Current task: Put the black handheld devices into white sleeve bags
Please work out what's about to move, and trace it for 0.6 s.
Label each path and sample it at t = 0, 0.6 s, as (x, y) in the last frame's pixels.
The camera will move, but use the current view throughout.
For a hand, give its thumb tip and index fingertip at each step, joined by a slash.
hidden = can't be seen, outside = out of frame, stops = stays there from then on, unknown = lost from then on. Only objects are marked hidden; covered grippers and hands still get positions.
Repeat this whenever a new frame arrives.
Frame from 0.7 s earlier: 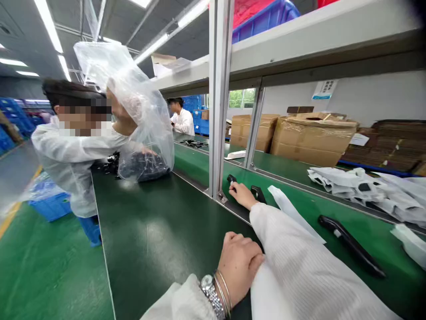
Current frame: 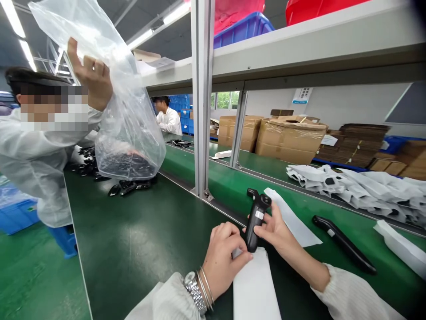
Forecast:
white sleeve bag: (255, 286) (254, 251)
left hand: (248, 255)/(244, 256) (227, 229)/(231, 236)
right hand: (255, 225)/(263, 198) (245, 201)/(249, 209)

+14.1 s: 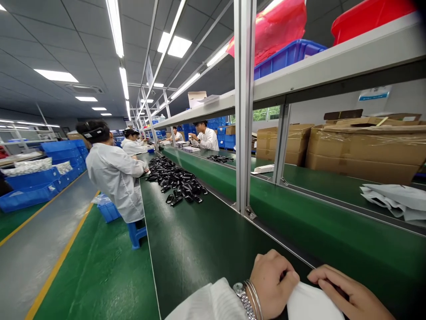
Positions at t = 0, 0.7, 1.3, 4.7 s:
left hand: (296, 276)/(296, 281) outside/(312, 288) (324, 296)/(313, 287) (326, 313)/(305, 283)
right hand: (316, 280)/(311, 286) (318, 279)/(313, 285) (323, 273)/(316, 280) unknown

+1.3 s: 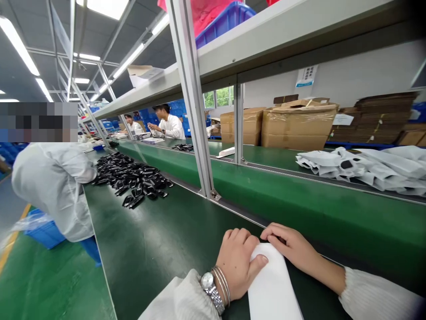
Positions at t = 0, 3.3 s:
left hand: (267, 255)/(261, 249) (270, 267)/(257, 246)

